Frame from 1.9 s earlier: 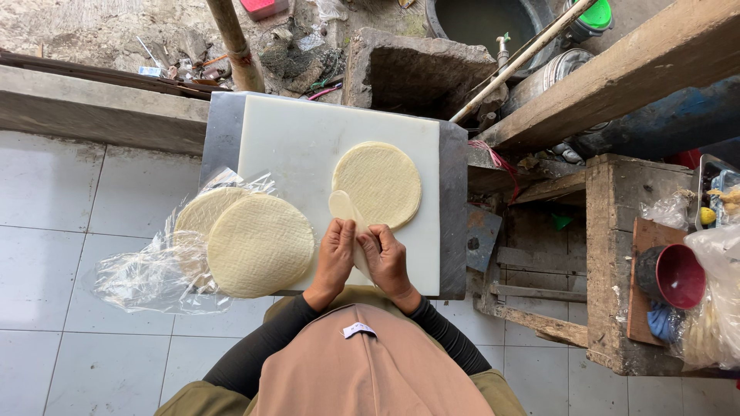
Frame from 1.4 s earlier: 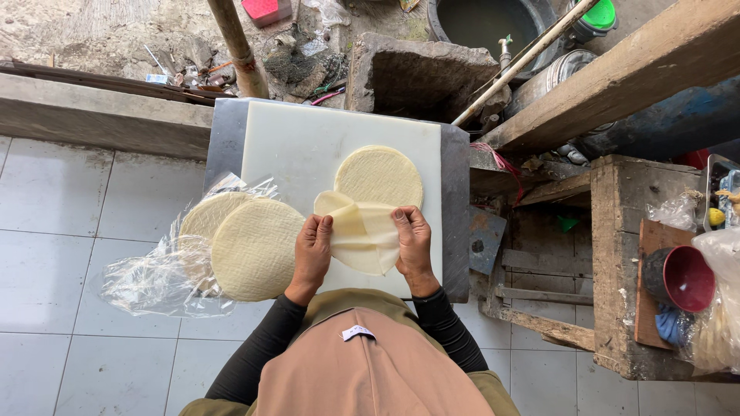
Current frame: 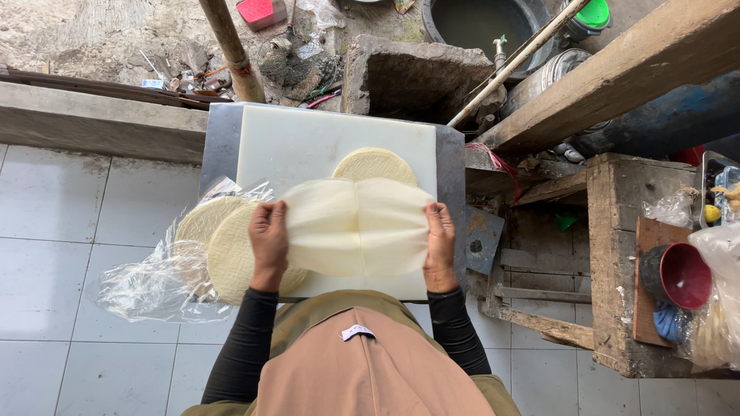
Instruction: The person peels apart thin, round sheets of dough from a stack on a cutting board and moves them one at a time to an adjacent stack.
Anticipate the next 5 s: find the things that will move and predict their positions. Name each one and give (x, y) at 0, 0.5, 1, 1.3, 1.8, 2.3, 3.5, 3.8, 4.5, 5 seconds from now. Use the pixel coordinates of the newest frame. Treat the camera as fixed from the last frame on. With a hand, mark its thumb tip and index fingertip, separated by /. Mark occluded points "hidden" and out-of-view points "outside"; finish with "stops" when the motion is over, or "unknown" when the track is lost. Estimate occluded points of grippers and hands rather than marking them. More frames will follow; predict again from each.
thin round dough sheet: (393, 228) (451, 192) (375, 186) (371, 191) (371, 191) (372, 187) (372, 187) hidden hidden hidden
thin round dough sheet: (321, 228) (275, 246) (276, 253) (276, 253) (284, 252) (296, 250) (364, 233) (375, 205) (374, 191) (372, 196)
left hand: (280, 204)/(285, 210) (235, 228)/(240, 233) (248, 238)/(253, 240) (251, 236)/(256, 239) (263, 232)/(267, 234) (291, 227)/(296, 230) (337, 215)/(336, 216) (343, 179)/(339, 176) (339, 171)/(335, 164) (303, 204)/(297, 195)
right hand: (431, 206)/(427, 211) (476, 162)/(470, 165) (351, 206)/(352, 199) (350, 210)/(347, 204) (342, 225)/(347, 213) (350, 235)/(358, 217) (399, 217)/(397, 217) (408, 180)/(406, 180) (409, 172)/(411, 163) (399, 191)/(404, 180)

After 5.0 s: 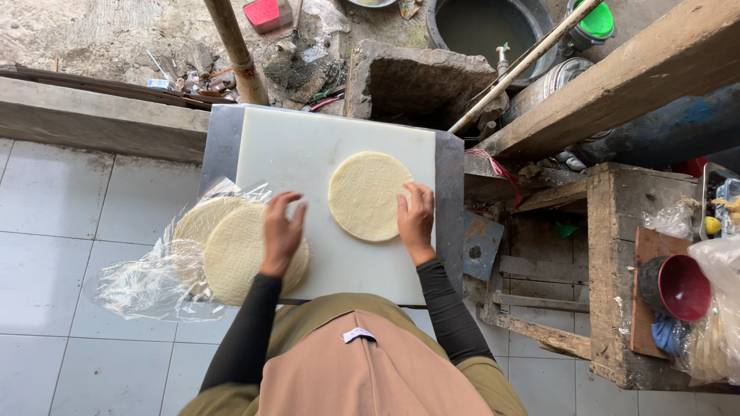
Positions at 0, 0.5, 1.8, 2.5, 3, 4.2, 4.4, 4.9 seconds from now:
thin round dough sheet: (249, 254) (266, 256) (329, 255) (326, 249) (329, 246) stops
left hand: (303, 206)/(298, 198) (226, 257)/(209, 248) (333, 270)/(336, 264) (343, 270)/(341, 267) (343, 269)/(343, 264) (347, 273)/(345, 272) stops
right hand: (400, 197)/(405, 186) (352, 241)/(351, 234) (343, 274)/(342, 265) (349, 272)/(348, 266) (353, 269)/(349, 266) (355, 272)/(357, 273) (356, 271)/(358, 273) (360, 269)/(358, 272)

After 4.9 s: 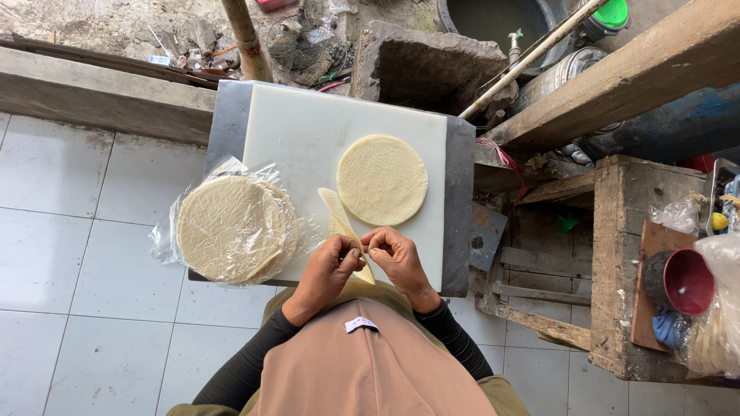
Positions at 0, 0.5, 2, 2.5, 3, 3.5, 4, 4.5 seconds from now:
thin round dough sheet: hidden hidden (391, 232) (398, 227) (431, 207) (379, 208) (375, 187) (383, 182)
thin round dough sheet: (343, 230) (346, 228) (338, 232) (322, 236) (267, 217) (275, 226) stops
left hand: (357, 251)/(357, 253) (360, 256)/(355, 251) (305, 221)/(306, 219) (275, 215)/(278, 212) (214, 223)/(218, 225) (236, 227)/(238, 235) stops
right hand: (372, 250)/(369, 252) (370, 248)/(366, 251) (416, 210)/(409, 209) (442, 199)/(436, 200) (479, 188)/(475, 193) (409, 188)/(411, 188) (415, 165)/(417, 168) (415, 169)/(427, 164)

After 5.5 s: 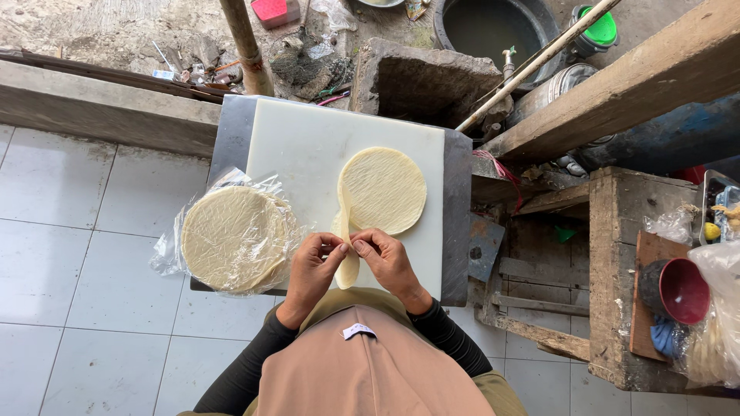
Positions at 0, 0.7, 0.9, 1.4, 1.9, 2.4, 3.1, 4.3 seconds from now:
left hand: (345, 247)/(341, 245) (349, 255)/(347, 250) (351, 256)/(351, 254) (350, 255)/(354, 254) (351, 257)/(350, 256) (353, 255)/(354, 256) (358, 260)/(356, 260) (354, 259)/(349, 260)
right hand: (359, 243)/(352, 242) (359, 253)/(357, 252) (361, 255)/(361, 255) (361, 255)/(359, 255) (358, 258)/(359, 255) (361, 257)/(360, 253) (366, 260)/(365, 259) (360, 259)/(357, 259)

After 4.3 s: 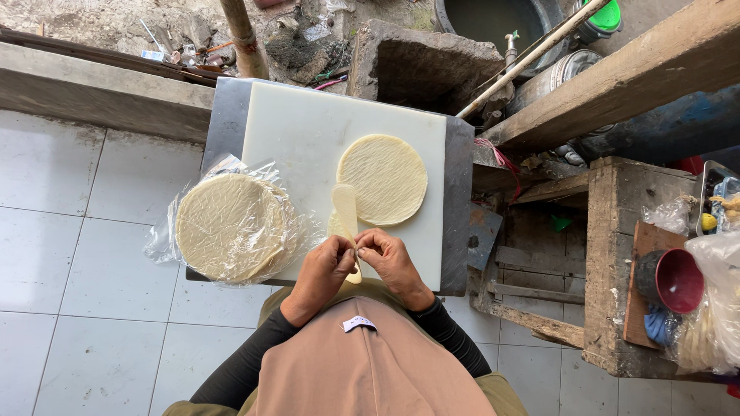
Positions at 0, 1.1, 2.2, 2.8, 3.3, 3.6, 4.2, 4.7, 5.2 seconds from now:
thin round dough sheet: hidden hidden (375, 220) (370, 231) (388, 228) (409, 223) (452, 228) (389, 203) (379, 183)
thin round dough sheet: (345, 226) (351, 225) (353, 220) (356, 228) (351, 229) (345, 227) (278, 233) (287, 235) (289, 235)
left hand: (354, 251)/(349, 253) (352, 239)/(347, 244) (342, 229)/(344, 225) (352, 214)/(352, 215) (328, 210)/(332, 210) (307, 206)/(312, 208) (243, 220)/(249, 225) (254, 227)/(255, 227) (254, 228)/(252, 229)
right hand: (360, 252)/(357, 252) (361, 243)/(362, 241) (391, 212)/(392, 212) (370, 223)/(370, 222) (412, 206)/(408, 212) (446, 201)/(442, 206) (490, 204)/(488, 209) (426, 189)/(419, 191) (420, 173)/(420, 177)

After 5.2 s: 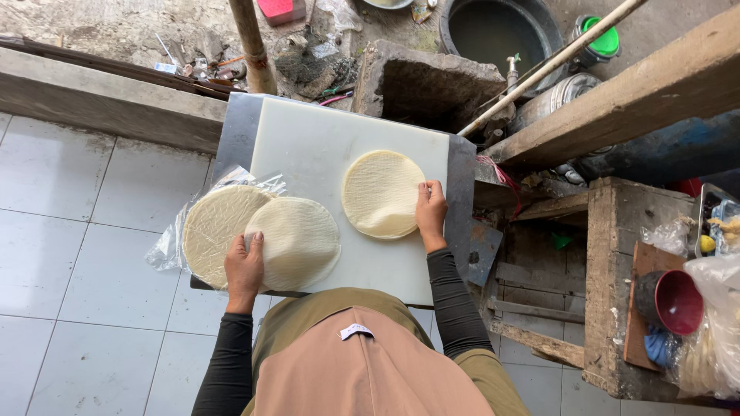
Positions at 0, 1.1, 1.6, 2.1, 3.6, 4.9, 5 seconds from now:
thin round dough sheet: (293, 243) (319, 244) (376, 235) (388, 204) (386, 190) (384, 197) (384, 197)
clear plastic wrapper: (213, 229) (213, 229) (213, 229) (213, 229) (213, 229) (241, 244) (246, 246)
stack of round dough sheets: (220, 229) (220, 229) (220, 229) (220, 229) (220, 229) (247, 248) (251, 251)
left hand: (259, 235)/(257, 236) (331, 241)/(332, 234) (355, 205)/(354, 213) (358, 176)/(357, 178) (352, 199)/(356, 192) (211, 231)/(191, 227) (212, 232)/(193, 228)
right hand: (423, 186)/(423, 190) (386, 219)/(401, 192) (410, 220)/(407, 217) (425, 185)/(423, 185) (424, 200)/(421, 195) (317, 255)/(304, 248) (320, 254)/(311, 248)

